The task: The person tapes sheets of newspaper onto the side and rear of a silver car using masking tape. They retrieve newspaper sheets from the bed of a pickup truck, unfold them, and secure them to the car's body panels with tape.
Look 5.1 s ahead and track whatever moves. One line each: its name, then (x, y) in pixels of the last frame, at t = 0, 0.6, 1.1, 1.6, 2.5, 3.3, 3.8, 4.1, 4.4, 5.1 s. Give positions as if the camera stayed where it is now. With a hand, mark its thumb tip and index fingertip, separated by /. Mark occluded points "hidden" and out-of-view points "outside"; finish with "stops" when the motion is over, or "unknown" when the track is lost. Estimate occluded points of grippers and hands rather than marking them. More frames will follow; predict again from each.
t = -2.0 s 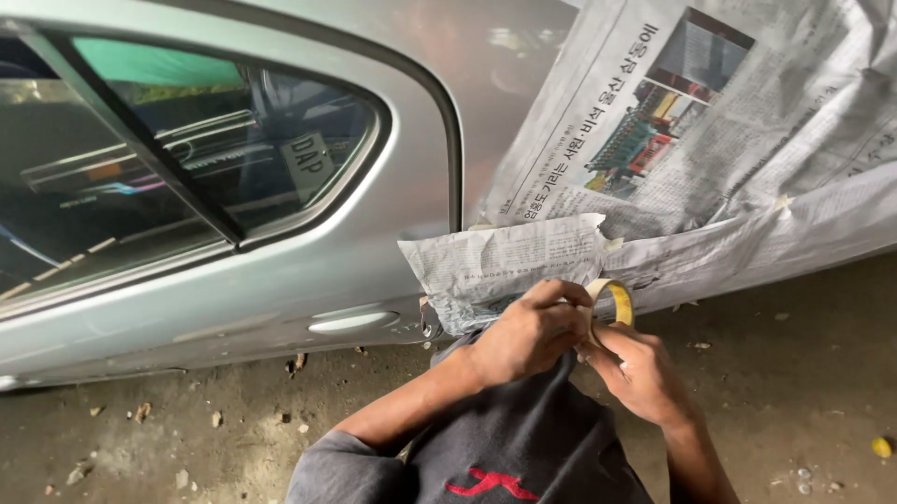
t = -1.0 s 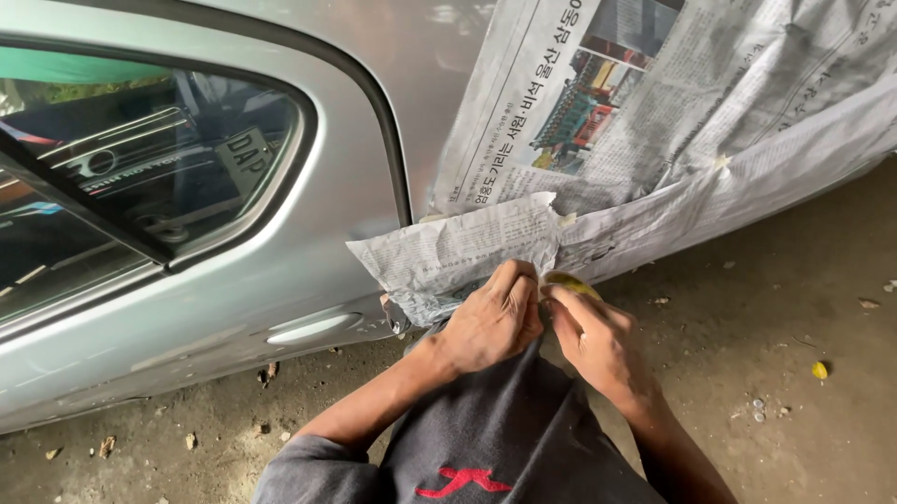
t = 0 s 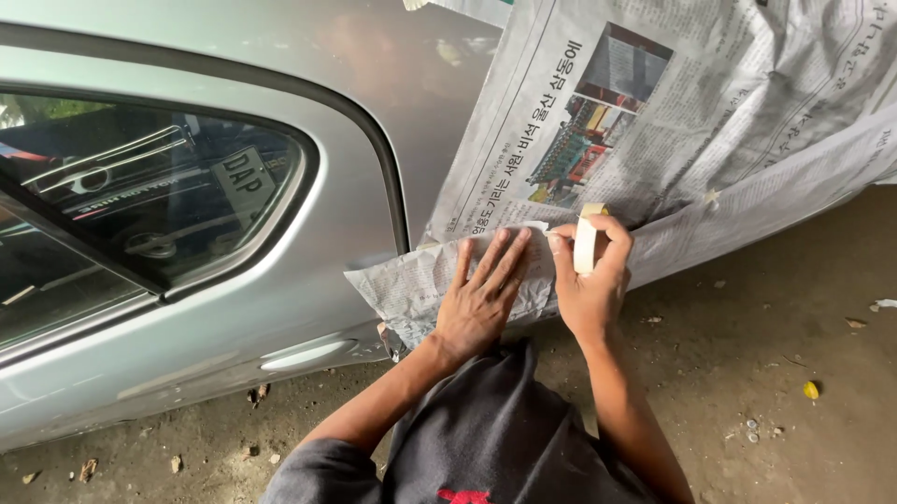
masking tape roll: (590, 238) (591, 215) (513, 298) (489, 307) (538, 246) (543, 339) (565, 405) (570, 393) (567, 412) (550, 342)
small crumpled newspaper sheet: (451, 283) (448, 281) (452, 279) (452, 279) (469, 276) (460, 278) (460, 278) (460, 278) (456, 275) (430, 247)
left hand: (509, 294)/(527, 251) (497, 292)/(517, 248) (499, 327)/(492, 296) (471, 337)/(472, 314) (410, 258)/(402, 249) (532, 355)/(532, 339) (537, 362)/(542, 369) (548, 373)/(554, 387) (531, 356)/(560, 347) (502, 346)/(525, 337)
right hand: (556, 238)/(593, 218) (538, 216)/(593, 197) (519, 324)/(506, 291) (495, 322)/(490, 307) (536, 275)/(550, 259) (544, 366)/(551, 323) (590, 388)/(580, 385) (561, 392)/(573, 380) (562, 404)/(572, 399) (556, 332)/(560, 332)

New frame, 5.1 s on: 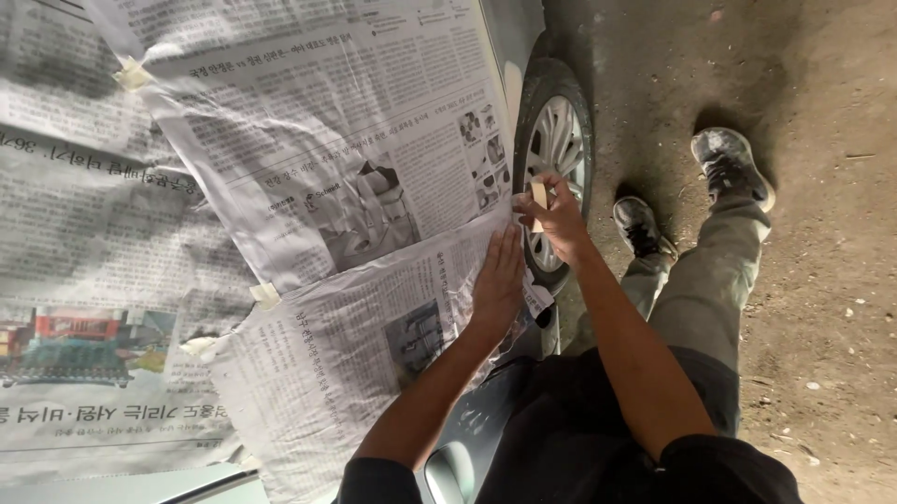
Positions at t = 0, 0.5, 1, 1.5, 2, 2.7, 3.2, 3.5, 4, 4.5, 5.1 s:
masking tape roll: (540, 204) (543, 196) (527, 196) (575, 296) (587, 352) (591, 317) (562, 318) (563, 317) (552, 316) (558, 318) (574, 418)
small crumpled newspaper sheet: (371, 347) (364, 345) (364, 350) (380, 343) (380, 343) (352, 319) (343, 320) (337, 323) (344, 323) (341, 325) (378, 313)
left hand: (517, 282)/(517, 245) (520, 283)/(519, 246) (518, 302)/(511, 269) (559, 294)/(555, 281) (562, 329)/(566, 323) (542, 314)/(555, 308) (541, 322)/(554, 298) (537, 327)/(533, 319) (545, 322)/(531, 298) (543, 306)/(534, 293) (563, 413)/(563, 407)
right hand: (523, 197)/(533, 181) (515, 197)/(541, 178) (512, 193)/(517, 183) (581, 298)/(570, 279) (584, 324)/(580, 323) (575, 319)/(591, 299) (546, 323)/(561, 305) (542, 321)/(563, 308) (540, 316)/(553, 296) (548, 322)/(559, 305) (571, 428)/(570, 396)

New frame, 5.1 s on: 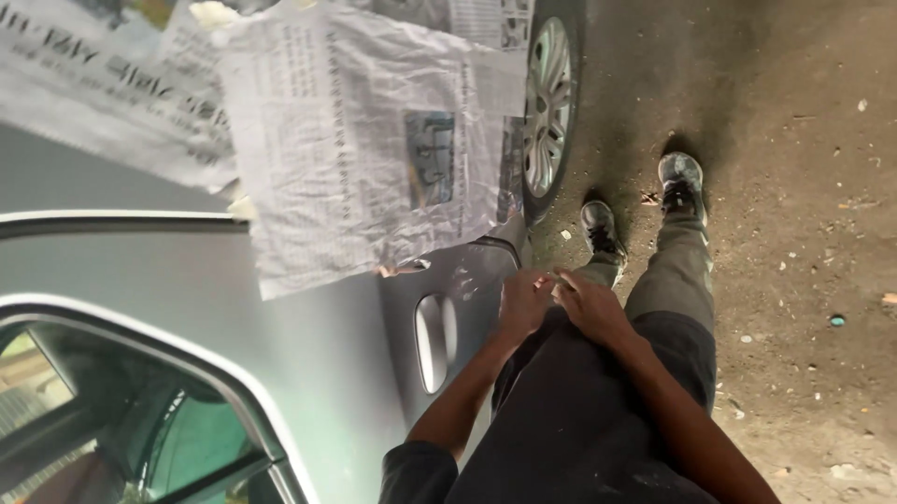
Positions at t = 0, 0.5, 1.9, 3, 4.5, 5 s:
masking tape roll: (562, 286) (547, 279) (508, 238) (550, 110) outside outside
left hand: (551, 281)/(550, 279) (489, 258)/(521, 266) (476, 283)/(476, 243) (546, 116)/(543, 112) outside outside
right hand: (559, 292)/(559, 265) (544, 264)/(542, 254) (483, 231)/(497, 238) (548, 116)/(519, 89) outside unknown

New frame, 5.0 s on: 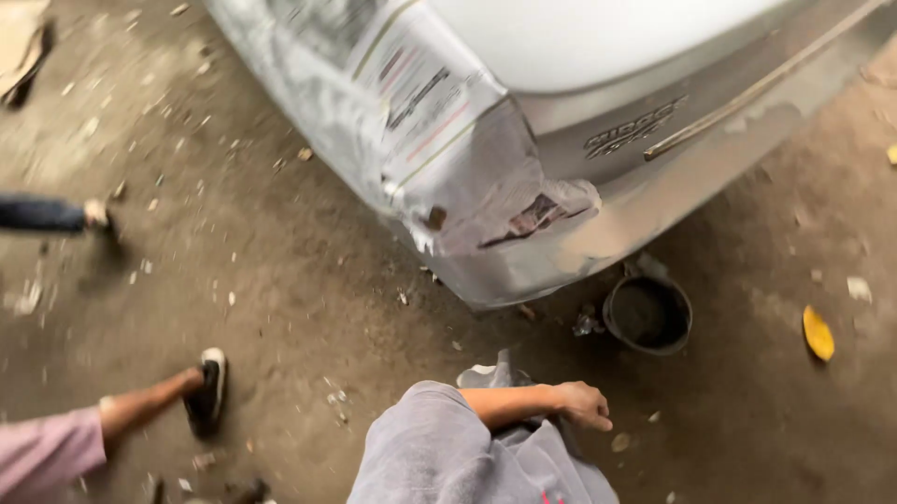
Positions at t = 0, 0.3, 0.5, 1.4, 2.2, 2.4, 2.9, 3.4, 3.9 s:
masking tape roll: (673, 501) outside outside outside outside outside outside outside outside
left hand: (611, 428)/(607, 416) (690, 451)/(678, 443) outside outside outside outside outside outside outside

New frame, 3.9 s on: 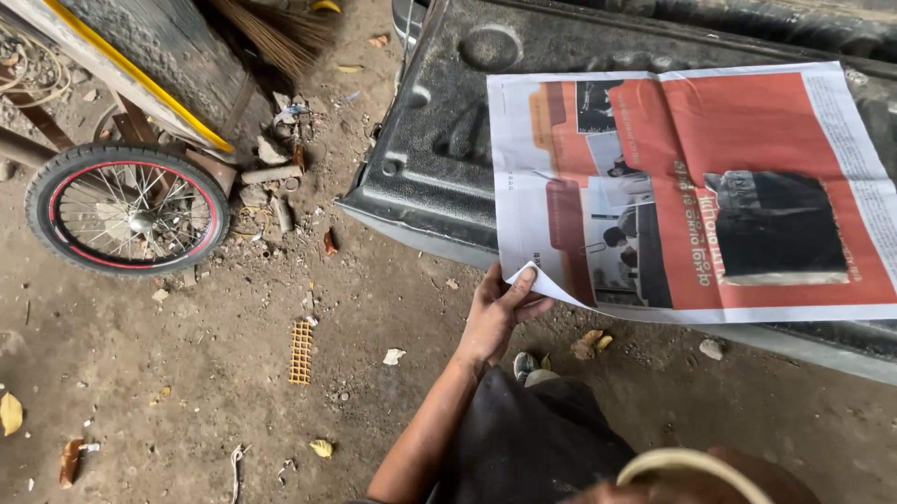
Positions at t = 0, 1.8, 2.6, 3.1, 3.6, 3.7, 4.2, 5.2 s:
masking tape roll: (694, 473) hidden hidden hidden hidden outside outside (194, 500)
newspaper sheet with red advert: (687, 193) outside hidden hidden outside outside outside outside
newspaper sheet with black advert: hidden (692, 149) (641, 147) (588, 168) (638, 420) stops
left hand: (527, 271)/(529, 261) (561, 24)/(574, 2) outside/(516, 2) (507, 13)/(501, 9) (677, 219)/(691, 201) (677, 394)/(697, 383) outside (280, 451)/(280, 475)

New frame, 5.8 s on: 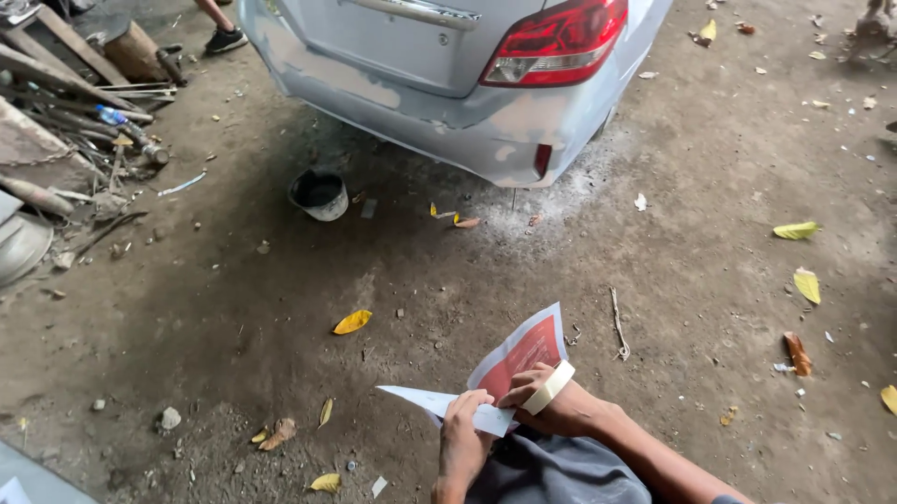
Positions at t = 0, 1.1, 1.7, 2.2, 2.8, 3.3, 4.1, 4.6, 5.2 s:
masking tape roll: (548, 388) (641, 257) (657, 109) (646, 77) (704, 28) (761, 49) outside outside outside
newspaper sheet with red advert: (502, 375) (546, 222) (537, 71) (526, 64) (592, 67) (644, 62) (698, 8) (696, 28) (621, 5)
left hand: (493, 419)/(488, 398) (550, 131)/(543, 123) (479, 23)/(480, 30) (466, 3)/(463, 8) (506, 63)/(498, 70) (585, 51)/(581, 47) (689, 3)/outside (691, 18)/(685, 11) (592, 65)/(589, 83)
right hand: (518, 418)/(502, 407) (618, 281)/(618, 277) (650, 135)/(618, 125) (622, 97)/(617, 100) (674, 38)/(671, 47) (722, 47)/(724, 51) outside (732, 2)/(716, 4) outside

